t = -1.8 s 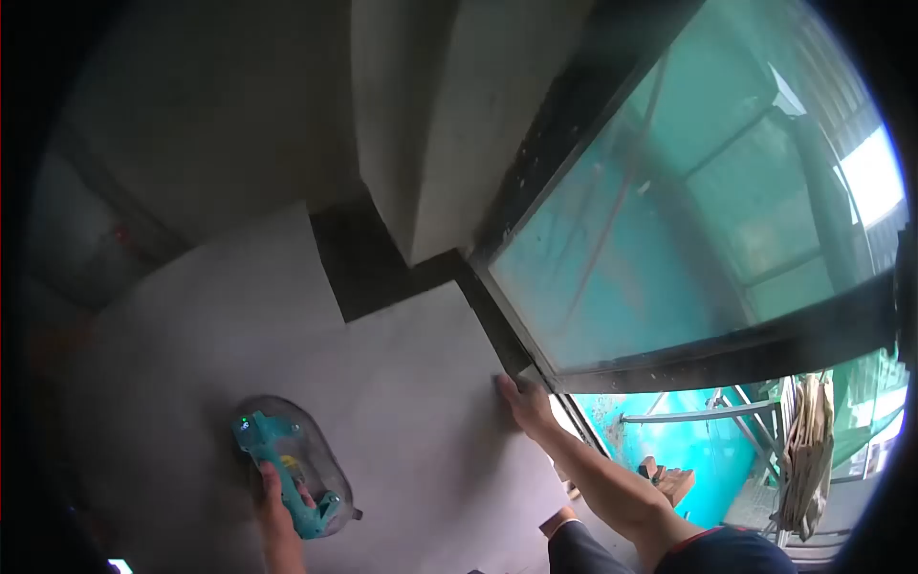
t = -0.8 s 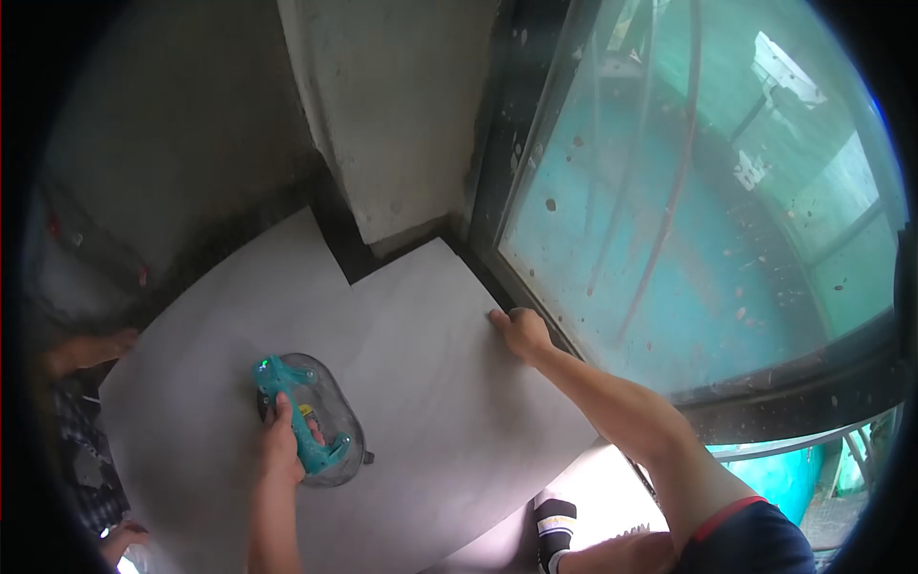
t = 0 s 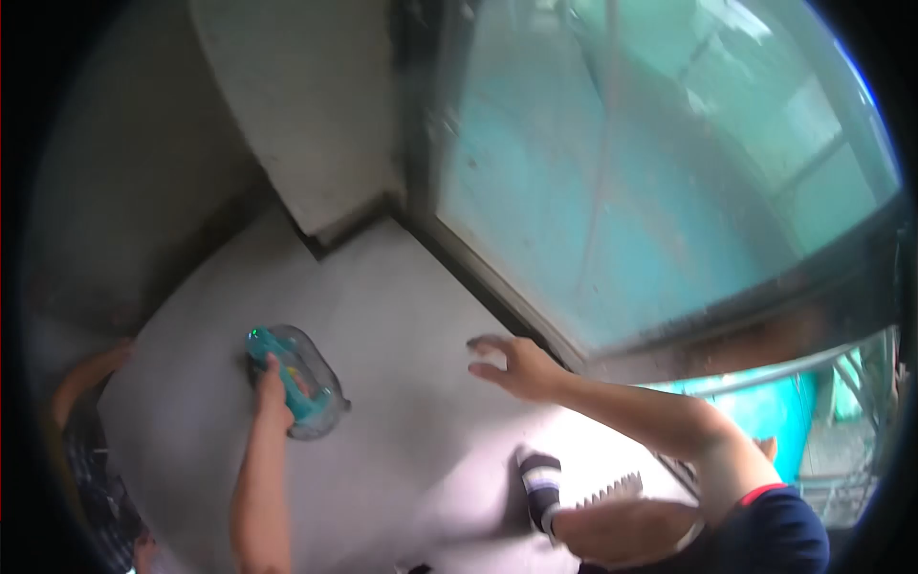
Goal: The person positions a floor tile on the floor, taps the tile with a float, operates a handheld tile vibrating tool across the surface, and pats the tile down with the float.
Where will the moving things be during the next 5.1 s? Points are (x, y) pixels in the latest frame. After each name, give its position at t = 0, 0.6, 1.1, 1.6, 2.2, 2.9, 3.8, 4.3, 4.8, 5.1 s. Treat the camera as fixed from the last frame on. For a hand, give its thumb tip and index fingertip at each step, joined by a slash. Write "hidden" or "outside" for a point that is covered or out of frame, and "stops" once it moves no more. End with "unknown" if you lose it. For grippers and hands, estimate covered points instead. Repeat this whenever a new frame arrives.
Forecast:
large grey notched floor tile: (308, 387) (325, 398) (322, 391) (313, 404) (311, 405) (287, 403) (261, 435) (323, 413) (303, 412) (300, 413)
teal suction-cup tile vibrating tool: (294, 380) (302, 379) (304, 377) (310, 380) (311, 381) (315, 377) (304, 389) (320, 389) stops
left hand: (267, 353)/(285, 365) (262, 344)/(283, 346) (267, 343)/(285, 346) (271, 351)/(291, 355) (271, 353)/(289, 357) (296, 354)/(314, 355) (294, 359)/(296, 361) (294, 358)/(309, 363) (297, 365)/(305, 371) (296, 364)/(311, 373)
right hand: (472, 369)/(473, 348) (526, 465)/(529, 471) (538, 476)/(539, 488) (539, 479)/(540, 488) (536, 479)/(536, 488) (541, 466)/(535, 472) (518, 474)/(517, 475) (517, 470)/(514, 468) (515, 478)/(515, 478) (515, 478)/(515, 479)

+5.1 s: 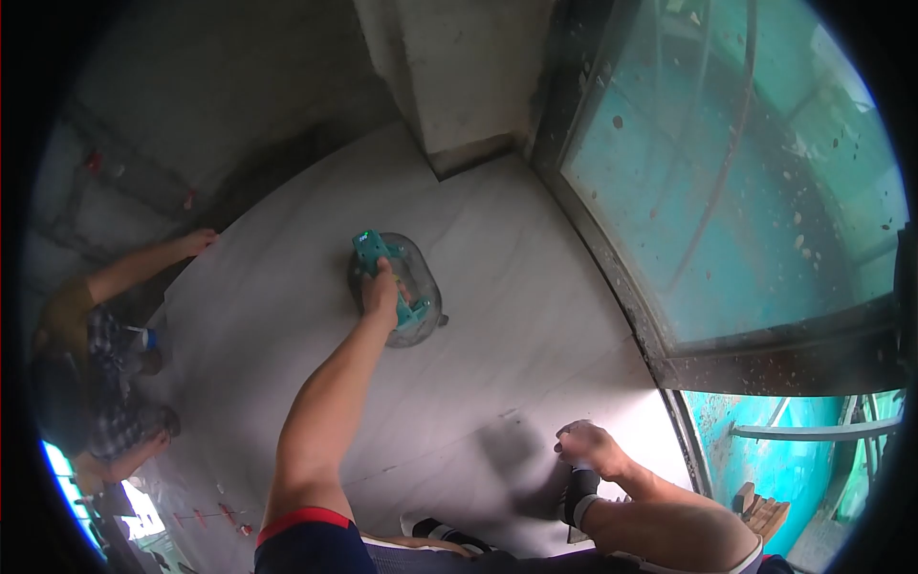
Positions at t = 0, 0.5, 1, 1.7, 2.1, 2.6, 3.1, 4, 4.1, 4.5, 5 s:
large grey notched floor tile: (366, 309) (365, 309) (363, 308) (357, 311) (357, 311) (357, 311) (354, 293) (363, 291) (366, 302) (360, 307) (359, 307)
teal suction-cup tile vibrating tool: (397, 288) (395, 288) (390, 289) (366, 296) (370, 287) (389, 281) (394, 277) (413, 265) (412, 268) (392, 273) (374, 280)
left hand: (381, 258)/(391, 273) (382, 258)/(386, 270) (383, 259)/(382, 269) (355, 286)/(339, 285) (315, 482)/(312, 477) (289, 538)/(283, 536) (208, 436)/(199, 447) (207, 437)/(198, 445) (211, 439)/(201, 447) (210, 438)/(203, 443) (205, 444)/(201, 447)
right hand: (566, 435)/(561, 440) (561, 433)/(557, 438) (545, 432)/(544, 437) (478, 368)/(485, 370) (404, 271)/(414, 276) (380, 269)/(386, 260) (404, 275)/(414, 263) (430, 265)/(435, 245) (430, 263)/(436, 245) (388, 259)/(401, 244) (361, 265)/(375, 249)

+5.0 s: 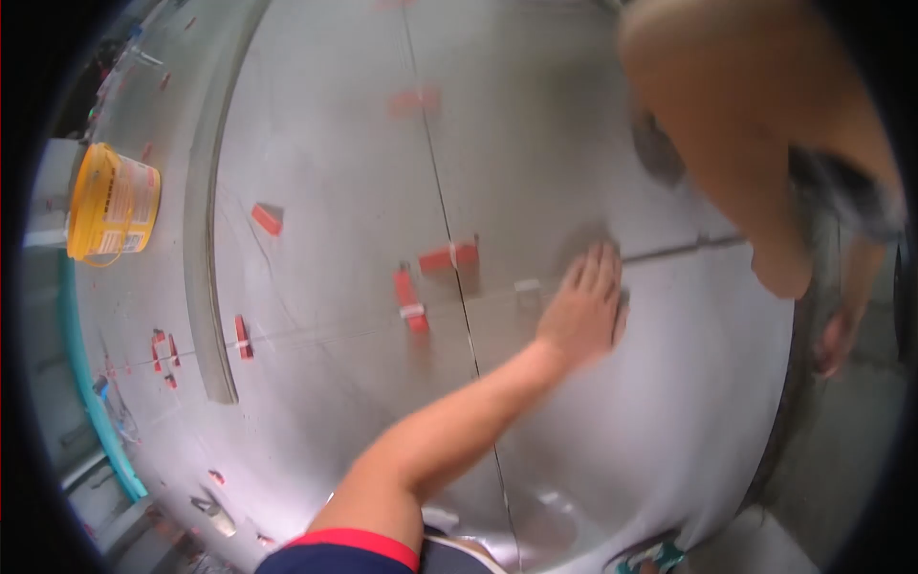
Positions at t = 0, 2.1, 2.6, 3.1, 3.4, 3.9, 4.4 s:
large grey notched floor tile: (631, 416) (661, 447) stops
teal suction-cup tile vibrating tool: (648, 558) hidden hidden hidden outside outside outside

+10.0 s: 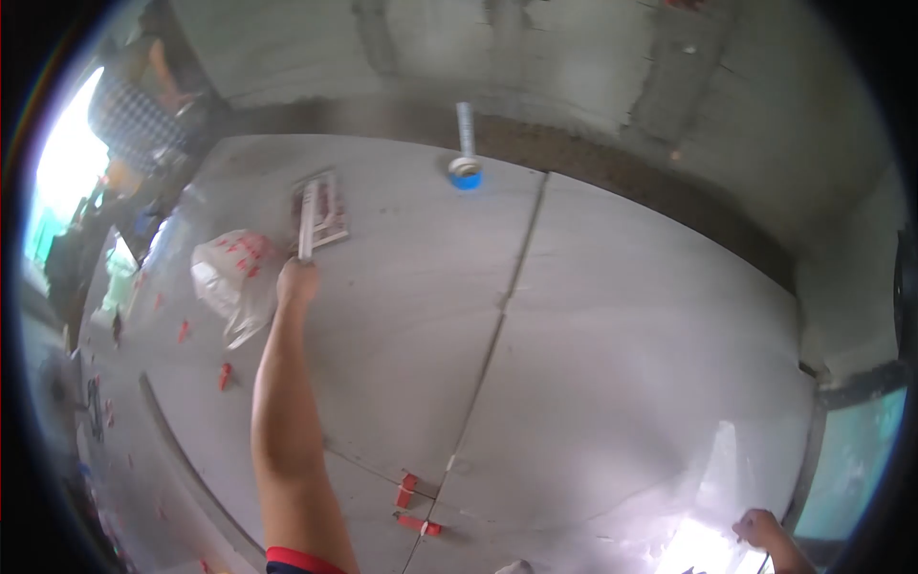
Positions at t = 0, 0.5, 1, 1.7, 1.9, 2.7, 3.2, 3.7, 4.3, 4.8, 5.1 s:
red tapping float with long white handle: (318, 211) (454, 321) (689, 445) (757, 435) (713, 432) (776, 394) (716, 400) (747, 235) (576, 220) (531, 232) (540, 194)
left hand: (312, 260)/(306, 266) (485, 461)/(476, 450) (614, 533)/(625, 502) (497, 442)/(487, 393) (489, 442)/(480, 393) (482, 444)/(473, 393) (491, 414)/(462, 361) (441, 311)/(399, 288) stops
right hand: (736, 527)/(743, 529) (721, 551)/(725, 548) (687, 474)/(668, 488) (765, 459)/(747, 464) (730, 459)/(707, 473) (785, 419)/(778, 423) (734, 420)/(715, 431) (756, 277)/(742, 295) (575, 231)/(581, 268) (525, 228)/(535, 265) (527, 207)/(534, 245)

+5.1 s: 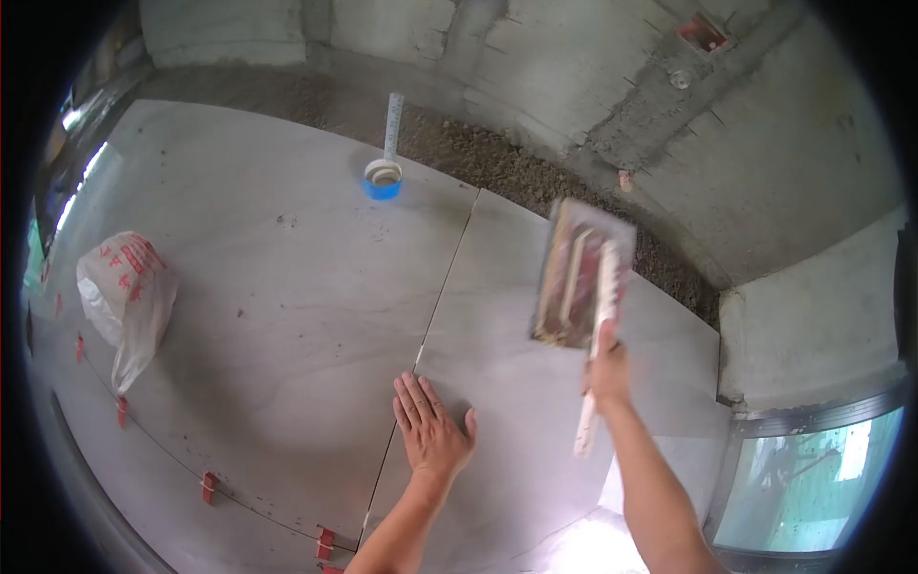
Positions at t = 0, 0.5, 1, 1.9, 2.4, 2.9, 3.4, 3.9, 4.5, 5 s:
red tapping float with long white handle: (584, 277) (568, 329) (669, 359) (719, 441) (731, 474) (713, 469) (691, 462) (616, 476) (621, 431) (606, 311)
left hand: (470, 412)/(417, 380) (471, 414)/(421, 381) (454, 458)/(411, 419) (455, 472)/(409, 430) (387, 438)/(374, 400) unknown
right hand: (601, 320)/(588, 350) (596, 340)/(579, 374) (689, 370)/(668, 395) (730, 458)/(708, 472) (724, 499)/(704, 510) unknown

